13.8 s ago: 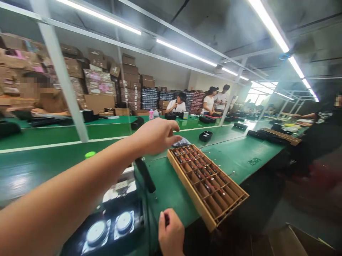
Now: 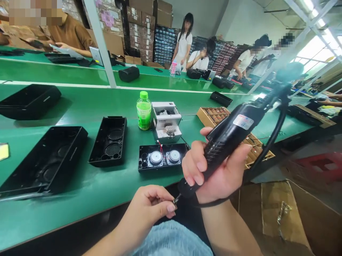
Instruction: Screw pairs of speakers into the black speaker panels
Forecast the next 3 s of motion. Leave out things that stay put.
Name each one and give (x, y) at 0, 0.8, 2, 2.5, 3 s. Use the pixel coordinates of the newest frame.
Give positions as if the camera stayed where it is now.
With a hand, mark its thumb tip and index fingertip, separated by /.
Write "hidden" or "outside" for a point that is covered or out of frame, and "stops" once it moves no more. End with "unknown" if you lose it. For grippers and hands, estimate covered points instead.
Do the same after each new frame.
black electric screwdriver: (224, 141) (206, 113) (192, 100) (192, 101) (187, 100)
left hand: (178, 205)/(172, 203) (175, 169)/(174, 163) (150, 169)/(150, 160) stops
right hand: (255, 140)/(207, 132) (216, 95)/(187, 91) (188, 101)/(174, 98) (190, 99)/(176, 94) (185, 100)/(173, 94)

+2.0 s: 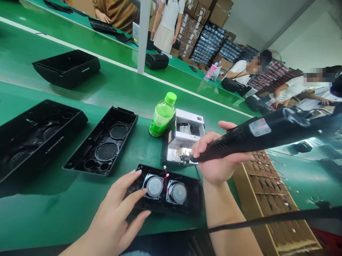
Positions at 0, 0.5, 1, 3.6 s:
black electric screwdriver: (248, 137) (244, 136) (234, 131) (260, 177)
left hand: (141, 203)/(146, 192) (140, 204)/(146, 193) (140, 204)/(146, 193) (173, 198)/(179, 191)
right hand: (261, 154)/(220, 124) (265, 151)/(225, 118) (250, 144)/(219, 116) (292, 174)/(261, 155)

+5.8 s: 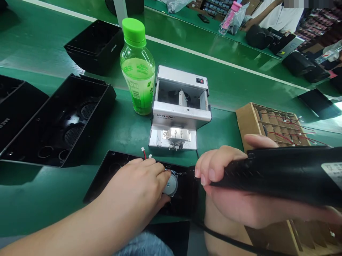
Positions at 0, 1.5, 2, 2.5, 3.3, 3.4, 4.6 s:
left hand: (163, 193)/(167, 181) (164, 182)/(160, 178) (161, 192)/(163, 178) (102, 199)/(96, 171) (115, 198)/(113, 170) (116, 199)/(114, 172) (120, 205)/(116, 179)

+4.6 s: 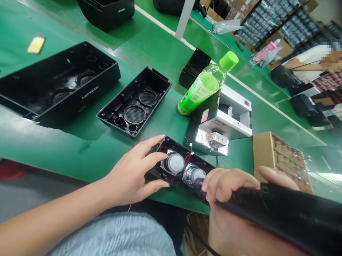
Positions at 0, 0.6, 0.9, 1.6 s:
black electric screwdriver: (275, 212) outside outside outside
left hand: (165, 178)/(167, 157) (164, 180)/(165, 158) (163, 180)/(165, 158) (197, 173)/(200, 179)
right hand: (310, 200)/(261, 180) (230, 199)/(209, 228) (237, 225)/(218, 217) unknown

